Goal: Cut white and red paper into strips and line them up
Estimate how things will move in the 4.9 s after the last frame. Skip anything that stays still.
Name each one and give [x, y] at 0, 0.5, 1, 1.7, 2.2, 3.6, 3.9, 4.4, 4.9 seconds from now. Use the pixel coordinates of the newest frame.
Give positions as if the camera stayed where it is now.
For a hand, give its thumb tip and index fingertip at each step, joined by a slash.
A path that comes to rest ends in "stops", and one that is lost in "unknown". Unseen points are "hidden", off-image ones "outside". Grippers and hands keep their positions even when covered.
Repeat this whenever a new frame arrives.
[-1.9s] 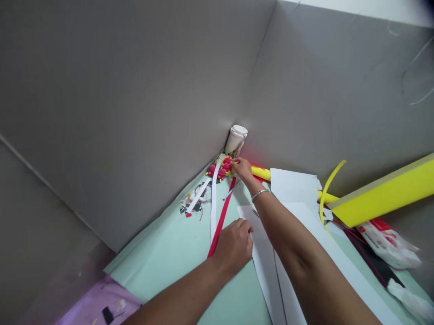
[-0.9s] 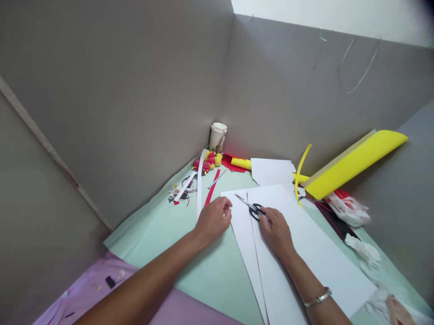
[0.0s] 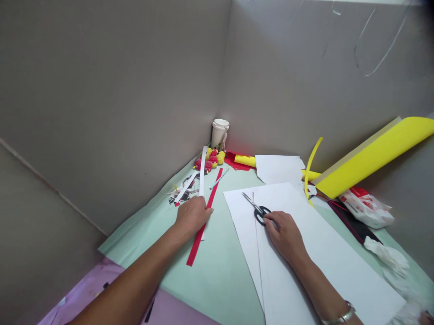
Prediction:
red paper strip with white back: [204, 218] [203, 217] [204, 213] [226, 229] [235, 235] [234, 222] stops
black-handled scissors: [258, 210] [260, 211] [260, 212] [261, 213] [261, 216] [251, 215] stops
left hand: [210, 209]/[205, 212] [209, 210]/[205, 211] [206, 207]/[204, 208] [230, 211]/[224, 214] [235, 221]/[235, 221] [235, 230]/[237, 229] stops
right hand: [268, 220]/[265, 219] [270, 220]/[267, 219] [267, 219]/[267, 216] [265, 220]/[266, 215] [263, 222]/[265, 217] [223, 160]/[223, 152] [218, 159]/[219, 154] [220, 160]/[222, 157] [221, 158]/[223, 155]

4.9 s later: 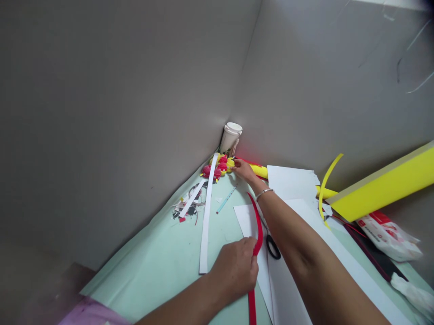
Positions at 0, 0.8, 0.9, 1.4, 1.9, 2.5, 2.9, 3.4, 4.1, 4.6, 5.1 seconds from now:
long white paper strip: [207, 209] [207, 209] [207, 209] [207, 209] [207, 209] [207, 209] [207, 209] [207, 209] [207, 210] [209, 214] [214, 230]
right hand: [230, 165]/[232, 162] [230, 164]/[232, 160] [231, 163]/[233, 160] [222, 165]/[225, 162] [225, 167]/[226, 164] [225, 166]/[227, 164] [226, 166]/[226, 163] [218, 168]/[217, 169] [217, 159]/[219, 162] [219, 163]/[221, 161] [221, 172]/[225, 169]

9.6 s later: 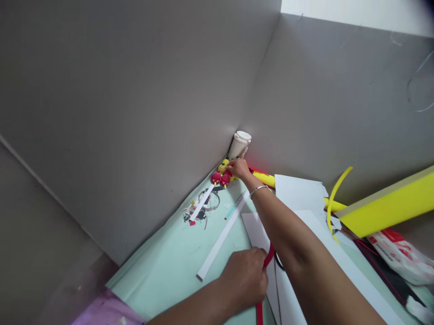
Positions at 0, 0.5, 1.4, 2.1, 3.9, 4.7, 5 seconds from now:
red paper strip with white back: [267, 262] [267, 261] [266, 262] [261, 275] [274, 280] stops
yellow paper lantern ornament: [237, 173] [237, 173] [237, 173] [237, 173] [252, 183] [254, 220] [256, 222]
left hand: [263, 272]/[265, 269] [262, 272]/[264, 270] [262, 269]/[264, 268] [261, 252]/[262, 256] [269, 249]/[262, 246] [253, 224]/[245, 214] [256, 225]/[248, 217]
right hand: [227, 167]/[228, 163] [231, 167]/[233, 164] [250, 175]/[250, 174] [270, 199]/[266, 197] [258, 185]/[255, 184] [262, 223]/[256, 211] [264, 222]/[257, 213]

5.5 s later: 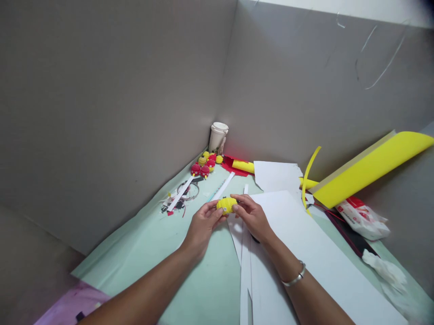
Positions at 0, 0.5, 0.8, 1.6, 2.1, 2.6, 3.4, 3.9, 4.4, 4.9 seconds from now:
right hand: [234, 206]/[229, 196] [234, 207]/[229, 198] [234, 208]/[229, 197] [240, 198]/[232, 200] [240, 199]/[232, 197] [239, 201]/[232, 196] [240, 200]/[233, 196] [240, 200]/[233, 196] [238, 203]/[233, 194] [233, 207]/[233, 194]

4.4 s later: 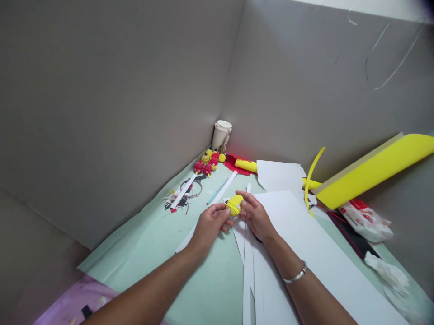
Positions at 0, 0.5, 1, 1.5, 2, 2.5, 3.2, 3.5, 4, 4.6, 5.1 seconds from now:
black-handled scissors: [257, 235] [257, 235] [257, 235] [257, 235] [257, 235] [257, 235] [257, 235] [257, 235] [257, 235] [257, 235] [258, 226]
yellow paper lantern ornament: [235, 205] [233, 201] [227, 163] [220, 161] [220, 162] [220, 163] hidden hidden hidden hidden [221, 162]
left hand: [232, 208]/[230, 207] [228, 208]/[226, 206] [230, 224]/[231, 220] [230, 229]/[233, 224] [230, 229]/[233, 225] [231, 230]/[233, 225] [230, 231]/[234, 228] [230, 230]/[234, 229] [230, 231]/[234, 230] [231, 230]/[234, 229] [235, 231]/[237, 226]
right hand: [241, 202]/[237, 193] [237, 205]/[236, 193] [224, 166]/[227, 158] [220, 162]/[222, 159] [219, 163]/[221, 159] [221, 162]/[224, 157] [212, 163]/[213, 160] [211, 163]/[213, 161] [210, 163]/[214, 161] [216, 162]/[218, 161] [262, 222]/[260, 215]

